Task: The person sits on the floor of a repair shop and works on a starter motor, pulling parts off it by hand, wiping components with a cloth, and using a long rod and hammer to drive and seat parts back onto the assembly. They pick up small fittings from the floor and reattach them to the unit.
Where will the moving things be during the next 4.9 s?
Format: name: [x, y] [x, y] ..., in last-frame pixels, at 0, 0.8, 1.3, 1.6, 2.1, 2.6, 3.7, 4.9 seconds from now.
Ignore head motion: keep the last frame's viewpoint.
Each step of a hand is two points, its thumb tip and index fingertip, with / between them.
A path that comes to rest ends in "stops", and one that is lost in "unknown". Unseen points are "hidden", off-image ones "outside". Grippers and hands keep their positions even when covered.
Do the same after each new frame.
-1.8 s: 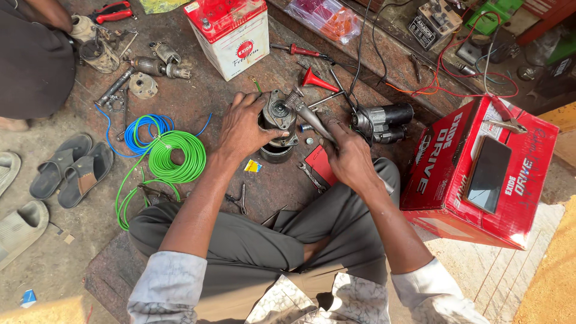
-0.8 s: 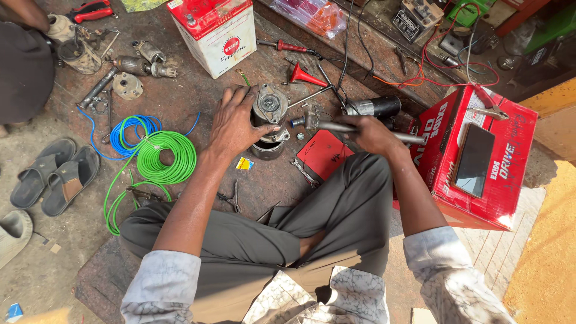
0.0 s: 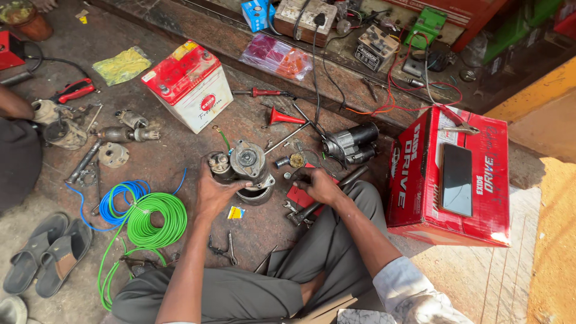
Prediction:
yellow plastic grease packet: [121, 66] [121, 66] [121, 66] [121, 66] [116, 79] [192, 190] [217, 240] [223, 238]
left hand: [251, 184]/[222, 155] [193, 211]/[171, 202] [169, 164]/[145, 150] [136, 112]/[121, 96] [137, 108]/[115, 90] [215, 238]/[210, 222] [209, 231]/[207, 232] [211, 225]/[206, 225]
right hand: [296, 185]/[294, 180] [303, 177]/[300, 171] [280, 220]/[276, 218] [245, 239]/[244, 229] [253, 255]/[253, 240] [229, 196]/[220, 196] [214, 223]/[213, 213] [219, 226]/[201, 213]

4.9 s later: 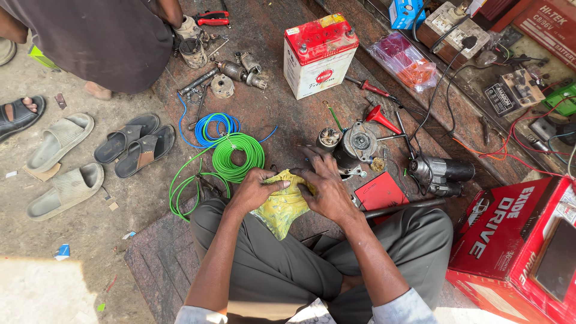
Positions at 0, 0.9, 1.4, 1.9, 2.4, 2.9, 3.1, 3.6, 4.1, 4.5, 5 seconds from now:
yellow plastic grease packet: [283, 202] outside outside outside outside outside outside outside outside hidden hidden
left hand: [288, 185]/[279, 183] outside [177, 9]/[219, 28] [193, 196]/[196, 177] [193, 173]/[162, 163] [295, 168]/[280, 143] [288, 167]/[273, 145] [288, 167]/[274, 146] [300, 186]/[288, 164] [304, 189]/[293, 169] [302, 180]/[285, 160]
right hand: [302, 190]/[294, 172] [355, 218]/[347, 201] [365, 239]/[361, 217] [367, 250]/[369, 222] [365, 239]/[371, 211] [361, 164]/[361, 141] [360, 163]/[362, 142] [401, 156]/[412, 135] [361, 175]/[375, 152] [357, 181]/[378, 153] [371, 187]/[389, 166]

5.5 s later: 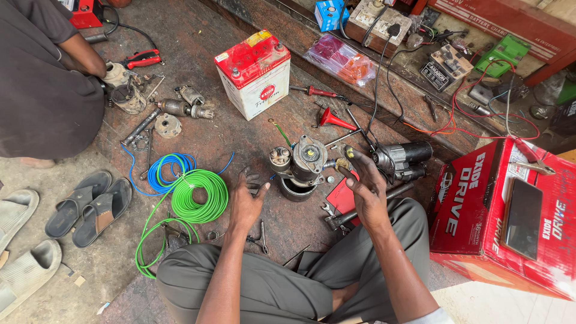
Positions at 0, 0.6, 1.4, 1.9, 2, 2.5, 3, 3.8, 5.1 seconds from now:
left hand: [269, 184]/[246, 170] [254, 150]/[253, 150] [283, 128]/[282, 122] [283, 136]/[286, 129] [279, 135]/[284, 131] [267, 134]/[273, 134] [286, 146]/[282, 136] [280, 137]/[278, 134] [279, 198]/[260, 173]
right hand: [349, 185]/[353, 155] [341, 197]/[358, 167] [331, 202]/[346, 170] [328, 204]/[345, 169] [328, 204]/[344, 170] [327, 205]/[343, 169] [328, 204]/[344, 169] [341, 205]/[344, 179] [342, 179]/[350, 158]

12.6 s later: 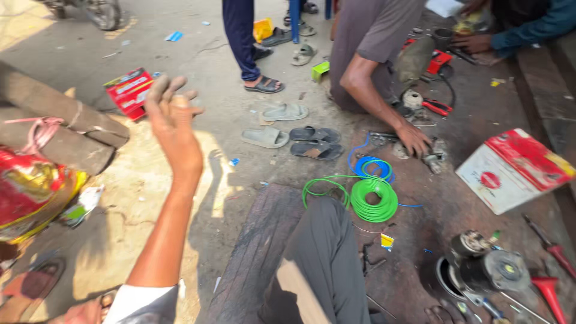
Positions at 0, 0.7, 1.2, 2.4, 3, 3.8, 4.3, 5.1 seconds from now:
orange cloth rag: hidden hidden hidden [433, 198] [395, 209] [397, 202] [418, 213] [418, 213]
small round metal cap: hidden [489, 323] [489, 323] [489, 323] [489, 323] [489, 323] outside [514, 272]
right hand: outside/[469, 303] outside/[446, 310] [431, 285]/[420, 258] [445, 192]/[448, 187] [390, 226]/[398, 227] [414, 312]/[423, 303] outside/[516, 323] [509, 293]/[522, 274]

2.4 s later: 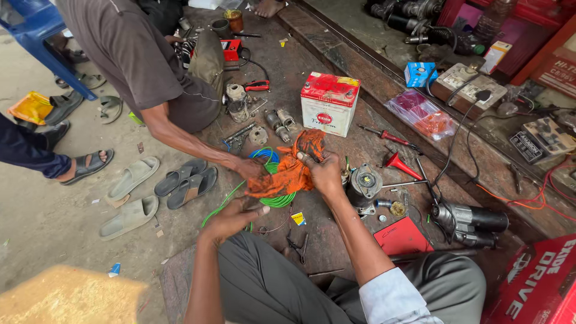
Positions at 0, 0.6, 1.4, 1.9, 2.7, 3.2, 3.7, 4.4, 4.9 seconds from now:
hammer with metal handle: hidden [421, 259] [421, 259] [421, 259] [421, 259] [421, 259] [423, 250] [428, 197] [441, 216]
orange cloth rag: [292, 168] [281, 192] [279, 184] [294, 185] stops
small round metal cap: [383, 218] [383, 218] [383, 218] [396, 211] [367, 181] stops
left hand: [268, 201]/[263, 185] [285, 189]/[283, 189] [274, 181]/[270, 181] [331, 199]/[319, 164] [357, 204]/[342, 166] [358, 203]/[343, 164] [371, 205]/[363, 175] [375, 207]/[340, 153] [365, 204]/[340, 149]
right hand: [296, 157]/[297, 151] [288, 207]/[294, 202] [347, 255]/[347, 243] [395, 209]/[396, 202] [376, 195]/[373, 177] [394, 194]/[393, 181] [401, 255]/[395, 236] [399, 196]/[392, 165] [403, 218]/[404, 202]

